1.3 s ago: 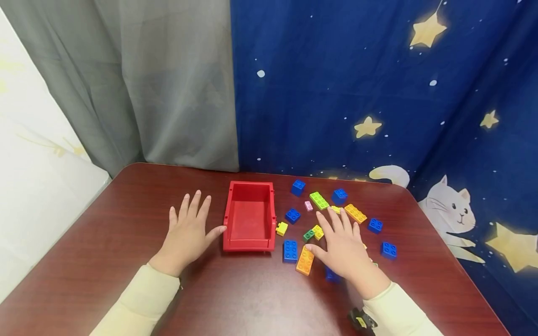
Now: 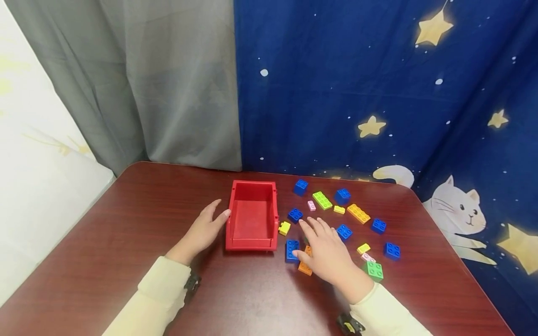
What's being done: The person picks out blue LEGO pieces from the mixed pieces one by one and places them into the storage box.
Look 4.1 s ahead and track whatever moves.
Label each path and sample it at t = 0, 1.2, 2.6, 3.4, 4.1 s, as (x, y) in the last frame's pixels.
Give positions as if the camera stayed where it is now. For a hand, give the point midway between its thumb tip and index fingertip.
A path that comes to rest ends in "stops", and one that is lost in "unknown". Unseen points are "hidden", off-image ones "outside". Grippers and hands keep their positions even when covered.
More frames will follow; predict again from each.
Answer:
blue 2x3 LEGO brick: (292, 251) (290, 250) (296, 244) (277, 228) (251, 225)
right hand: (293, 238) (281, 251) (286, 246) (266, 229) (239, 228)

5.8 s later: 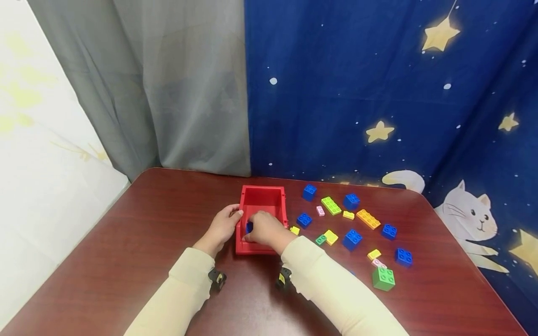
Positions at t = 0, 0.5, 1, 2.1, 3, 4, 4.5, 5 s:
right hand: (241, 233) (241, 236) (241, 236) (240, 240) (244, 230) (277, 233) (299, 242) (319, 247)

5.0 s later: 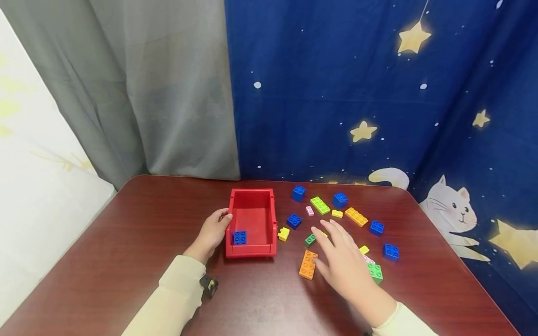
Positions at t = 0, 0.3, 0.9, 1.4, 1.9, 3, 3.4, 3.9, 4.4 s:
right hand: (309, 246) (315, 248) (324, 259) (326, 268) (326, 272) (328, 277) (328, 278) (327, 279) (324, 276)

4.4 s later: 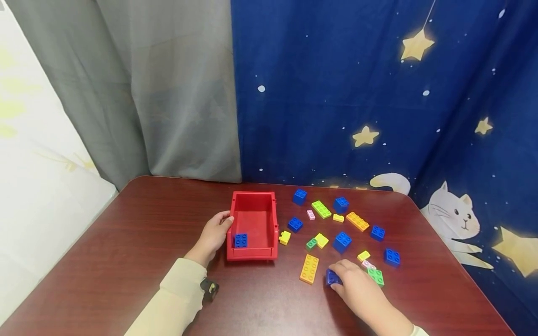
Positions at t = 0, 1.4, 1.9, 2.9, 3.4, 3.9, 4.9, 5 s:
blue 2x2 LEGO brick: (333, 277) (307, 257) (293, 253) (265, 239) (259, 235) (255, 235) (251, 237) (251, 237)
right hand: (325, 280) (301, 260) (286, 256) (259, 242) (252, 236) (248, 236) (246, 242) (246, 242)

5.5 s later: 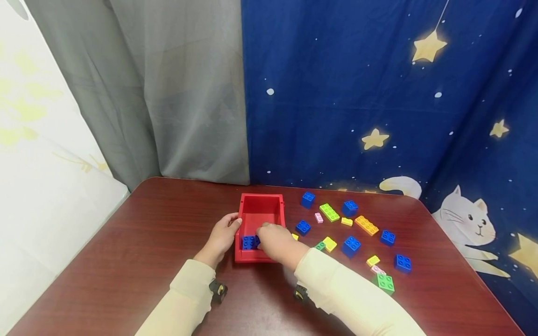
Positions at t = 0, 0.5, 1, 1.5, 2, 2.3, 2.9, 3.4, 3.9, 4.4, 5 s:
right hand: (252, 245) (251, 246) (250, 248) (250, 250) (250, 252) (250, 254) (247, 249) (249, 242) (256, 235) (269, 233) (284, 234)

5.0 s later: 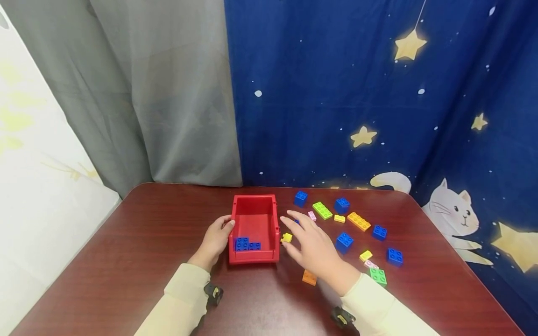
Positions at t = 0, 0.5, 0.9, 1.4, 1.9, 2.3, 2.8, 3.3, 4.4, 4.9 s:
right hand: (277, 232) (290, 232) (304, 230) (318, 232) (326, 237) (331, 238) (333, 242) stops

